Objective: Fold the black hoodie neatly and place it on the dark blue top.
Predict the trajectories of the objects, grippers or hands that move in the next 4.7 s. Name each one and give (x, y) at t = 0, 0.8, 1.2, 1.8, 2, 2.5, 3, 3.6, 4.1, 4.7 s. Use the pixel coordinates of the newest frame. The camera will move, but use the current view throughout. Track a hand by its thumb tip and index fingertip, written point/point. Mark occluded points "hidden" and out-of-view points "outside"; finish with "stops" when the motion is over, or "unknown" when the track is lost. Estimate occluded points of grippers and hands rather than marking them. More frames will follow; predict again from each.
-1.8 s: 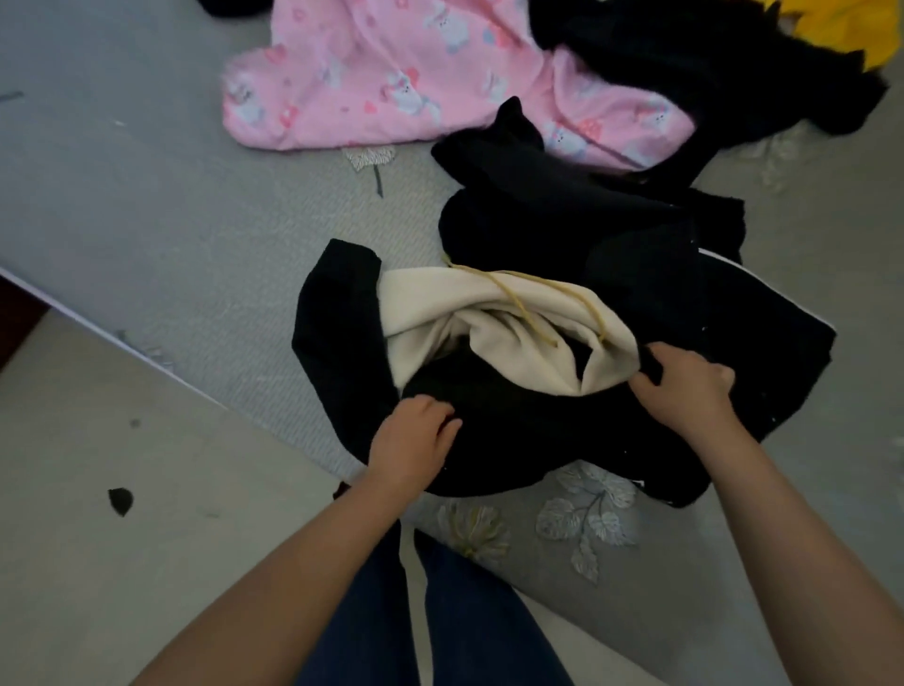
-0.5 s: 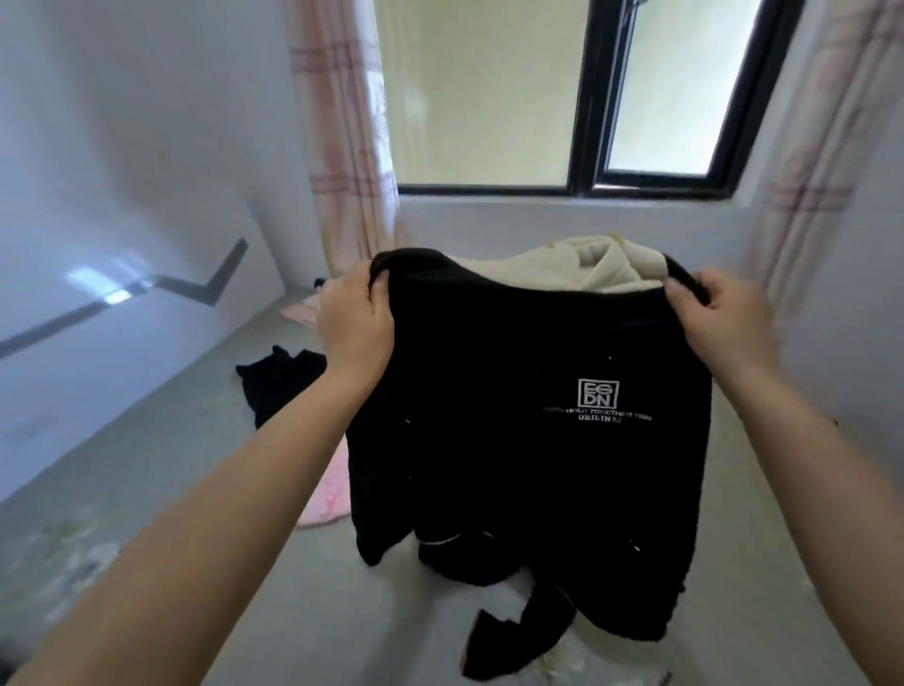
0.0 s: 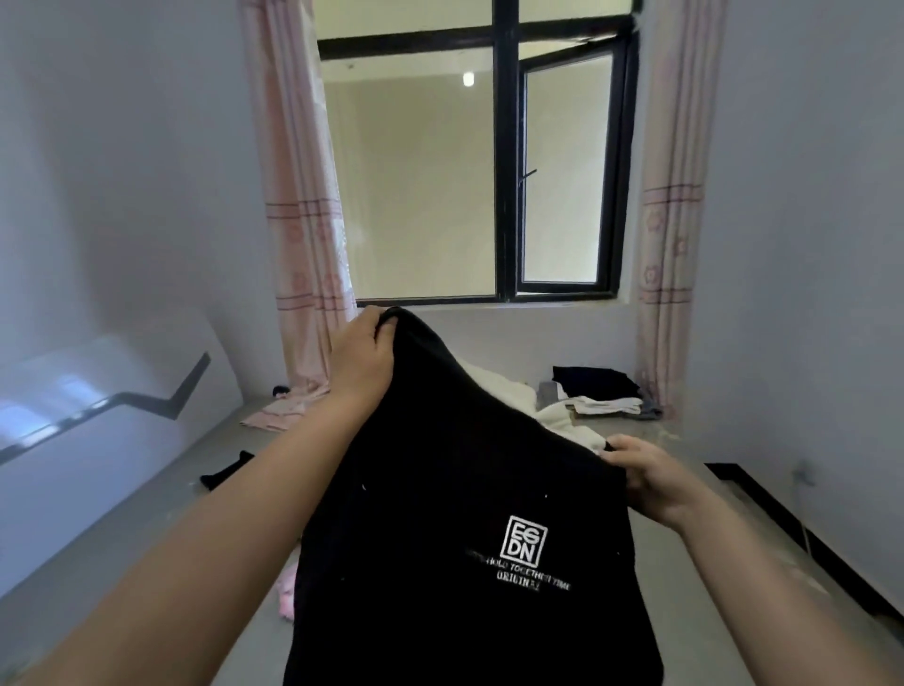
black hoodie with cream hood: (466, 559) (422, 634) (408, 571) (392, 574) (403, 584) (391, 593) (378, 619) (372, 633) (381, 641) (371, 640)
left hand: (383, 315)/(389, 314) (250, 441)/(243, 438) (308, 421)/(293, 428) (338, 581)/(330, 578) (324, 654)/(301, 642) (269, 671)/(278, 654) outside outside outside (339, 610)/(338, 588)
right hand: (591, 462)/(595, 455) (526, 424)/(530, 414) (473, 424)/(475, 419) (433, 576)/(438, 556) (452, 652)/(471, 618) (482, 675)/(490, 645) outside outside outside (427, 600)/(431, 592)

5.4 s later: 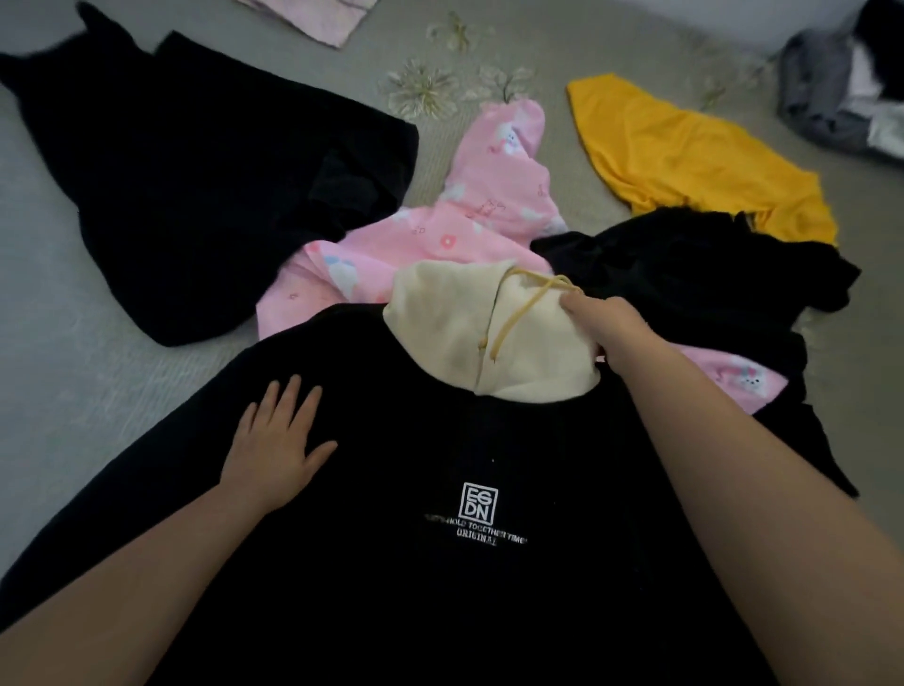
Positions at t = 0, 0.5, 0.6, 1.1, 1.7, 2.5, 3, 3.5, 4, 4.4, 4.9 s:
black hoodie with cream hood: (452, 594) (463, 575) (461, 587) (417, 594) (506, 638) (337, 674) (384, 653) (451, 648) (458, 637) (452, 637) (454, 654)
left hand: (333, 432)/(313, 376) (383, 325)/(368, 265) (394, 344)/(383, 284) (530, 649)/(523, 569) outside/(616, 607) (171, 570)/(162, 507) (343, 560)/(308, 466) (325, 453)/(350, 430) (328, 416)/(328, 380) (335, 541)/(352, 492) outside
right hand: (558, 293)/(578, 310) (639, 231)/(661, 179) (629, 288)/(659, 257) outside outside (301, 529)/(315, 476) (555, 609)/(612, 586) (807, 636)/(789, 635) (700, 637)/(720, 574) (593, 587)/(613, 536) (329, 631)/(349, 561)

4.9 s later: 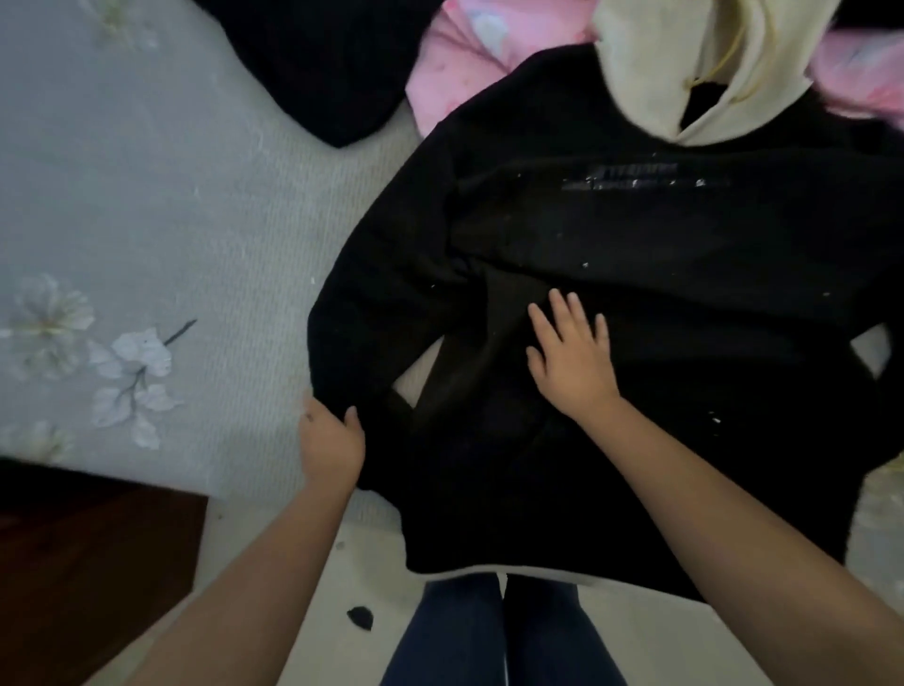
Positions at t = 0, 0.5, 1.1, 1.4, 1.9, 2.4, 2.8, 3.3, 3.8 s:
black hoodie with cream hood: (636, 354) (601, 354) (657, 361) (678, 354) (664, 351) (660, 334) (644, 267) (651, 232) (632, 350)
left hand: (346, 408)/(314, 394) (308, 295)/(301, 258) (532, 280)/(534, 259) (493, 276)/(498, 239) (565, 296)/(591, 227) (577, 223)/(570, 175) (574, 145)/(531, 111) (568, 145)/(526, 121) (593, 123)/(576, 104)
right hand: (528, 346)/(533, 300) (518, 366)/(523, 324) (687, 378)/(695, 358) (604, 286)/(601, 264) (845, 263)/(902, 259) (879, 236)/outside outside outside (797, 356)/(765, 351)

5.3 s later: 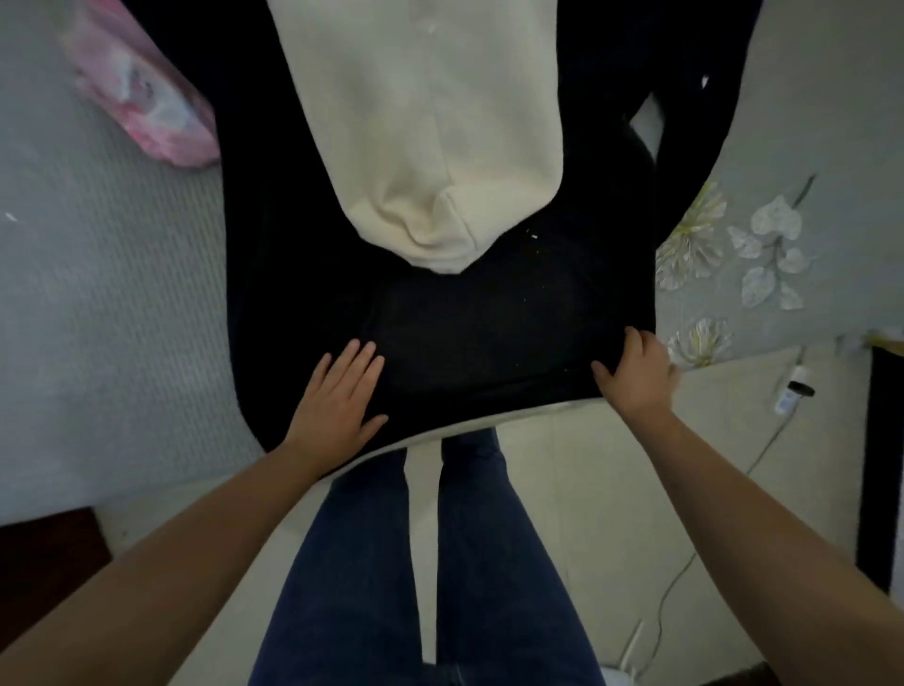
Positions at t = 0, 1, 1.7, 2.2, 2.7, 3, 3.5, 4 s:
black hoodie with cream hood: (438, 198) (469, 268) (464, 258) (456, 361) (438, 249) (463, 148) (429, 136) (427, 146)
left hand: (378, 420)/(368, 358) (442, 421)/(437, 376) (383, 450)/(374, 398) (326, 571)/(323, 501) (232, 292)/(207, 197) (196, 18)/outside outside (308, 37)/(252, 49)
right hand: (596, 362)/(630, 328) (673, 301)/(675, 267) (593, 368)/(575, 326) (639, 519)/(611, 464) (647, 227)/(628, 145) outside outside (495, 116)/(493, 43)

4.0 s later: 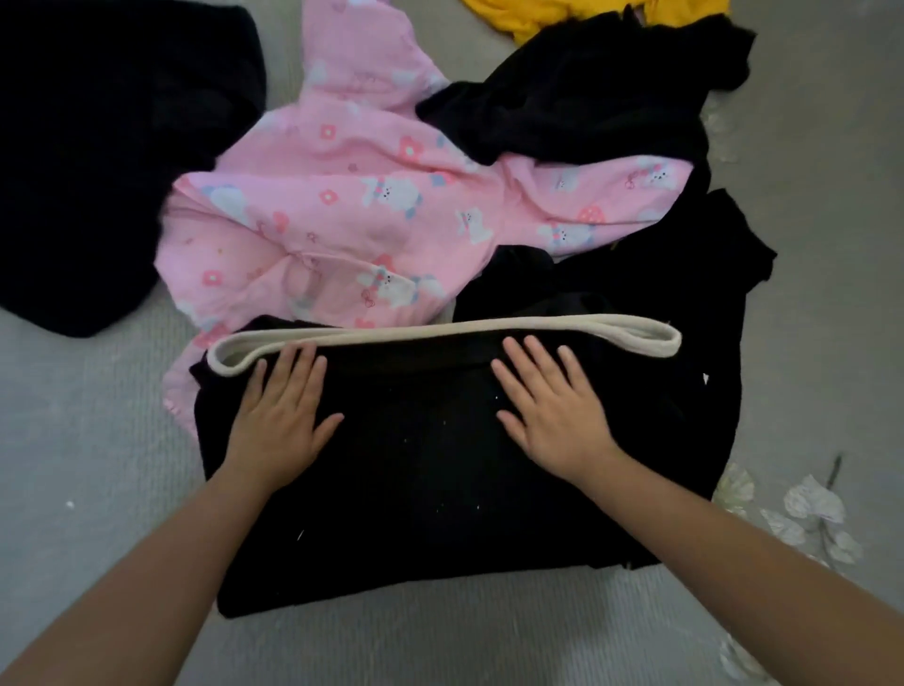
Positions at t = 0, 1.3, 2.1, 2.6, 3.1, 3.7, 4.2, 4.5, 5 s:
black hoodie with cream hood: (445, 460) (492, 472) (759, 565) (754, 568) (773, 556) outside hidden hidden outside
left hand: (350, 390)/(306, 375) (354, 592)/(324, 506) (569, 480)/(646, 468) (554, 506)/(640, 489) (635, 487)/(681, 480) outside unknown
right hand: (509, 427)/(506, 373) (461, 534)/(430, 489) (555, 605)/(623, 556) (585, 627)/(640, 580) outside/(697, 657) outside unknown

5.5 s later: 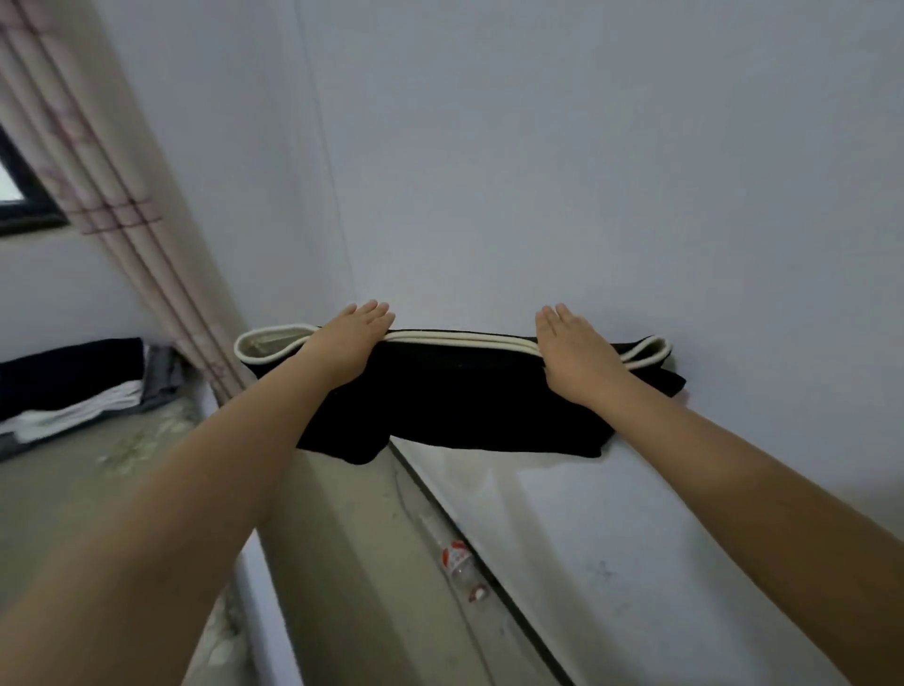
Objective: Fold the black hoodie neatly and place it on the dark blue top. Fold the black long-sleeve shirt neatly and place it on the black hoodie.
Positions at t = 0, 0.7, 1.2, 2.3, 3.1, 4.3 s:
black hoodie with cream hood: (459, 392) (187, 301) (101, 262) (29, 355) (32, 330) hidden
left hand: (358, 332)/(390, 300) (88, 292)/(100, 266) (7, 272)/(8, 255) (40, 422)/(27, 407) outside unknown
right hand: (547, 354)/(540, 300) (245, 266)/(226, 242) (143, 241)/(121, 225) (111, 397)/(86, 385) outside unknown

